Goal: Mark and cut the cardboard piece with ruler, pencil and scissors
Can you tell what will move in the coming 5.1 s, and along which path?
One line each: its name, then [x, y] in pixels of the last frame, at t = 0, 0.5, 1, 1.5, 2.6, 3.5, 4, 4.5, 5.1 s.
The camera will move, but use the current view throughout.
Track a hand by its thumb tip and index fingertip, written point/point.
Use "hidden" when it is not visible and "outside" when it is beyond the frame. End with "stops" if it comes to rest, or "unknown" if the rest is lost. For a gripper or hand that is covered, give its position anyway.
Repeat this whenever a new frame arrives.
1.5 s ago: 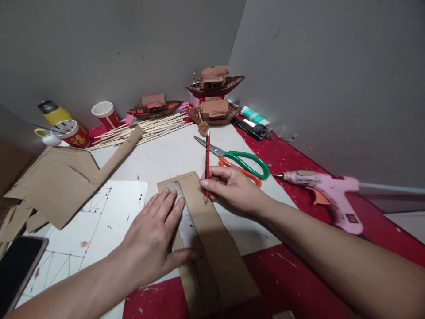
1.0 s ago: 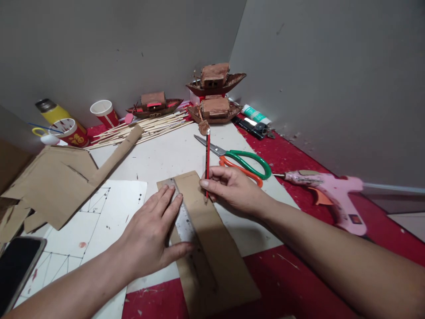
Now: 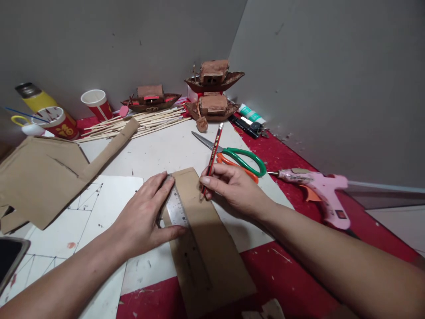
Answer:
clear plastic ruler: [184, 228] [181, 229] [182, 229] [183, 230] [183, 232] [180, 233] [181, 233] [164, 240] [168, 242]
left hand: [180, 226]/[175, 179] [180, 230]/[176, 183] [180, 230]/[176, 181] [183, 231]/[174, 198] [179, 238]/[179, 195] [175, 221]/[169, 173] [196, 262]/[193, 221] [163, 193]/[152, 180] [170, 255]/[173, 237]

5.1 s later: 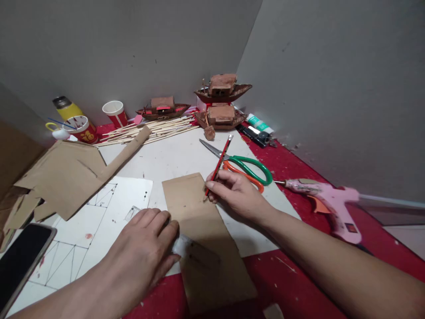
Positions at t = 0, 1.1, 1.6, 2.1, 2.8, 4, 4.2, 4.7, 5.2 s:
clear plastic ruler: [174, 241] [131, 206] [129, 212] stops
red and black pencil: [218, 167] [251, 160] hidden hidden [223, 222] [208, 221] [219, 217] [221, 217] [232, 215]
left hand: [176, 251]/[179, 235] [160, 209]/[161, 190] [215, 271]/[202, 233] [215, 265]/[205, 237] [217, 270]/[208, 239] [212, 267]/[208, 244] [210, 265]/[209, 240] [213, 267]/[207, 240] [214, 270]/[205, 238]
right hand: [203, 184]/[206, 187] [231, 171]/[235, 172] unknown

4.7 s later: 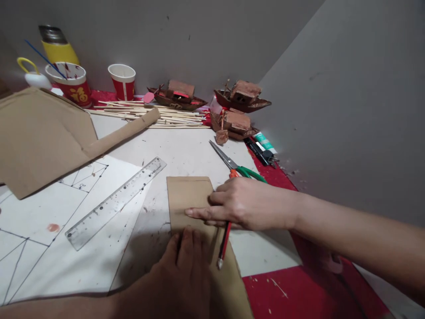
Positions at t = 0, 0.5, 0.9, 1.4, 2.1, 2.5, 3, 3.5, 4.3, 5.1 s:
clear plastic ruler: [119, 202] [119, 202] [119, 202] [119, 202] [133, 190] [126, 195] [159, 221] [188, 241] [194, 241] [188, 227]
red and black pencil: [228, 228] [240, 227] [251, 226] [236, 200] [249, 199] [234, 199] [247, 195] [247, 208] [250, 209] [262, 196]
left hand: [212, 286]/[207, 251] [214, 291]/[205, 249] [213, 287]/[205, 249] [212, 285]/[203, 248] [144, 185]/[134, 183] [138, 187]/[135, 177] [174, 176]/[160, 197] [176, 205]/[167, 211] [175, 219]/[196, 195] [182, 227]/[153, 237]
right hand: [210, 216]/[185, 211] [221, 219]/[197, 208] [232, 219]/[206, 207] [216, 199]/[197, 184] [235, 205]/[208, 197] [227, 203]/[201, 197] [238, 189]/[219, 201] [238, 186]/[219, 207] [244, 186]/[220, 208] [255, 173]/[240, 188]

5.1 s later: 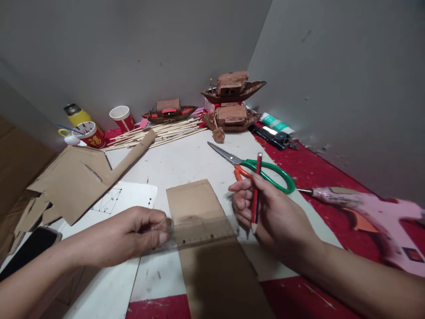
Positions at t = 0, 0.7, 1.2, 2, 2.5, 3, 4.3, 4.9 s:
clear plastic ruler: [181, 234] [177, 248] [192, 244] [196, 246] [196, 247] [196, 248] [193, 239] [198, 243]
red and black pencil: [256, 193] [243, 200] [241, 201] [241, 202] [243, 203] [245, 199] [247, 192] [258, 189]
left hand: [172, 234]/[151, 244] [182, 242]/[173, 248] [195, 257]/[182, 253] [188, 239]/[193, 215] [187, 240]/[187, 204] [189, 241]/[189, 204] [185, 237]/[185, 201] [187, 237]/[189, 206]
right hand: [243, 171]/[234, 189] [229, 184]/[219, 202] [226, 187]/[217, 204] [227, 186]/[217, 205] [229, 186]/[219, 205] [235, 184]/[219, 205] [229, 186]/[218, 203] [211, 198]/[212, 199]

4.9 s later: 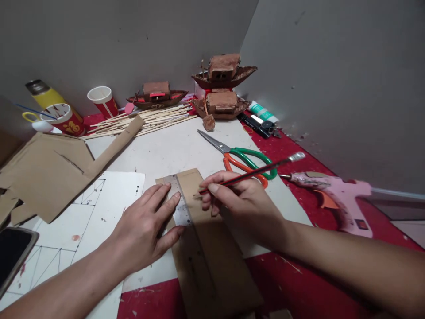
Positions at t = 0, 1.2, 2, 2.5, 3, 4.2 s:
clear plastic ruler: [189, 230] [187, 231] [188, 231] [188, 231] [174, 236] [172, 239]
red and black pencil: [247, 175] [234, 195] [234, 199] [239, 197] [239, 177] [240, 177]
left hand: [178, 226]/[180, 196] [179, 227]/[179, 198] [179, 227]/[179, 197] [179, 226]/[180, 198] [165, 233]/[169, 200] [166, 233]/[168, 199]
right hand: [202, 187]/[203, 188] [192, 199]/[190, 206] [193, 200]/[192, 207] [196, 198]/[195, 204] [195, 187]/[203, 187] [197, 186]/[200, 188]

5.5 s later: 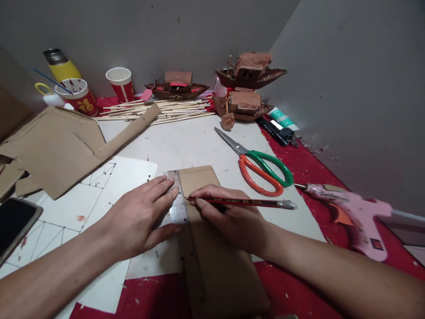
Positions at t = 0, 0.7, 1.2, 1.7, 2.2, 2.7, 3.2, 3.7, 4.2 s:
clear plastic ruler: [182, 230] [182, 230] [182, 229] [215, 224] [214, 220] stops
red and black pencil: [239, 201] [241, 202] [298, 191] [310, 184] [302, 182] [301, 180] [275, 178] [267, 182] [267, 187]
left hand: [177, 224]/[179, 190] [178, 225]/[179, 190] [174, 225]/[179, 189] [207, 220]/[204, 182] [207, 216]/[207, 181] [207, 214]/[207, 179] [207, 212]/[211, 171] [208, 215]/[206, 180] [206, 213]/[206, 179]
right hand: [197, 200]/[189, 200] [201, 198]/[193, 199] [241, 180]/[233, 184] [264, 175]/[247, 180] [258, 175]/[243, 179] [244, 176]/[240, 175] [229, 185]/[228, 185] [228, 187]/[224, 190] [227, 188]/[223, 194]

